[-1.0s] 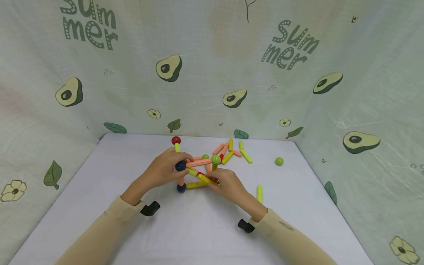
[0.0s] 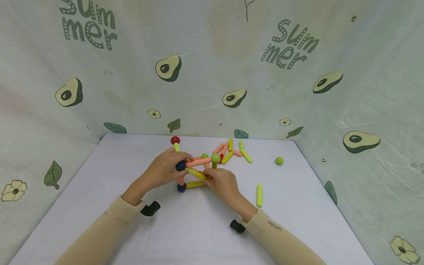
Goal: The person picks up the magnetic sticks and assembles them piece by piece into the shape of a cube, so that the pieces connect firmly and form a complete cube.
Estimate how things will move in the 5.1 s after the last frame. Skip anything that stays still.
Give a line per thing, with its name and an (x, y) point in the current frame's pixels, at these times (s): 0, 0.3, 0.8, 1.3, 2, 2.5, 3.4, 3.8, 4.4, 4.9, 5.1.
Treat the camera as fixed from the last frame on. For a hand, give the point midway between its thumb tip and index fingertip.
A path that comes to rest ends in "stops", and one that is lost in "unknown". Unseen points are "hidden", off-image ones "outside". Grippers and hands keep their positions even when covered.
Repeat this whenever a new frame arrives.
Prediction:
yellow magnetic stick: (201, 176) (200, 175) (200, 173) (202, 174) (190, 176) (187, 178) hidden hidden hidden hidden hidden
long lime magnetic stick: (246, 155) (246, 155) (246, 155) (246, 155) (246, 155) (246, 155) (246, 155) (246, 155) (245, 150) (213, 160) (205, 163)
left hand: (190, 169) (190, 168) (191, 167) (188, 166) (180, 158) (192, 169) (187, 171) stops
right hand: (203, 180) (202, 178) (203, 176) (215, 174) (201, 184) (204, 176) (215, 177) (249, 157) (252, 154) (221, 162) (214, 165)

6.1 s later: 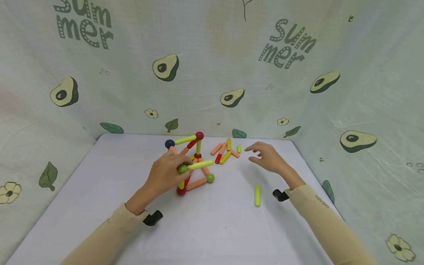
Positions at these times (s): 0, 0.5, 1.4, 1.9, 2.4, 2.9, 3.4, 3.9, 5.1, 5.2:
green magnetic ball: (278, 160) (278, 160) (236, 157) (218, 160) (214, 159) stops
long lime magnetic stick: (258, 195) (258, 195) (258, 195) (258, 195) (258, 195) (258, 195) (258, 195) (255, 197) (214, 168) (213, 167)
right hand: (249, 157) (279, 162) (237, 160) (217, 163) (213, 163) (222, 162) (260, 190) (256, 200) (214, 171) (212, 170)

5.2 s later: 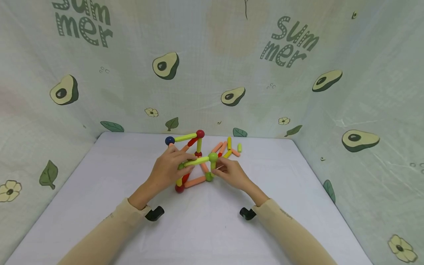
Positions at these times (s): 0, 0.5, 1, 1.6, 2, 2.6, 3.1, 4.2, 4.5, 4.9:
yellow magnetic stick: (228, 155) (228, 155) (228, 155) (228, 155) (226, 165) (217, 175) (195, 178) (186, 178) stops
left hand: (194, 165) (192, 164) (180, 166) stops
right hand: (213, 170) (209, 168) (207, 172) (228, 158) (227, 166) (217, 178) (197, 179) (187, 179) stops

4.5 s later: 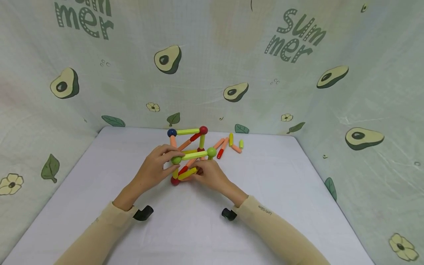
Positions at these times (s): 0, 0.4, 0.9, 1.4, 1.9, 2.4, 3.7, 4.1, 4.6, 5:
yellow magnetic stick: (188, 174) (188, 173) (189, 173) (188, 173) (188, 173) (189, 174) (195, 169) (196, 167) (193, 164) (193, 165)
left hand: (181, 163) (178, 163) (173, 169) (173, 163) (178, 162) (183, 163) stops

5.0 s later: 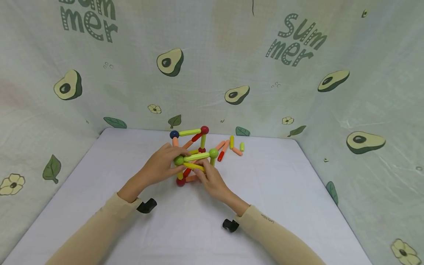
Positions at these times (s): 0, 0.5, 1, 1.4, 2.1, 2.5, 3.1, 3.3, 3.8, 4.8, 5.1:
short pink magnetic stick: (238, 152) (238, 152) (238, 152) (238, 152) (236, 154) (236, 161) (214, 177) (208, 175) (208, 175) (207, 170) (207, 169)
right hand: (193, 169) (192, 170) (212, 170) (237, 158) (237, 155) (234, 161) (211, 178) (206, 176) (206, 176) (211, 170) (214, 167)

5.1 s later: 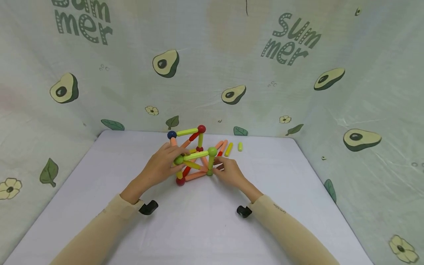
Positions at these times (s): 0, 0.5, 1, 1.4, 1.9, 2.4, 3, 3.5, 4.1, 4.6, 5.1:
magnetic stick-and-ball cube frame: (192, 155) (191, 156) (186, 156) (186, 155) (185, 159) stops
long lime magnetic stick: (195, 155) (189, 156) hidden hidden hidden hidden hidden (164, 148) stops
green magnetic ball: (212, 152) (204, 159) (194, 164) (191, 164) (177, 166) (174, 165) stops
long lime magnetic stick: (211, 163) (203, 170) (194, 175) (192, 175) (179, 179) (176, 178) stops
yellow magnetic stick: (193, 165) (183, 165) hidden hidden hidden hidden hidden hidden hidden hidden hidden
short pink magnetic stick: (204, 169) (195, 173) hidden hidden hidden hidden hidden hidden hidden hidden hidden
yellow magnetic stick: (229, 149) (229, 149) (229, 149) (229, 149) (229, 149) (229, 149) (226, 158) (220, 151) (188, 159) (184, 159) (188, 157)
left hand: (185, 162) (182, 158) (193, 167) (190, 167) (179, 170) (175, 168) (177, 169) (179, 169) (179, 168) (182, 166) (181, 163)
right hand: (212, 167) (203, 176) (207, 163) (208, 140) (213, 152) (234, 149) (229, 161) (220, 155) (190, 161) (188, 162) (203, 157)

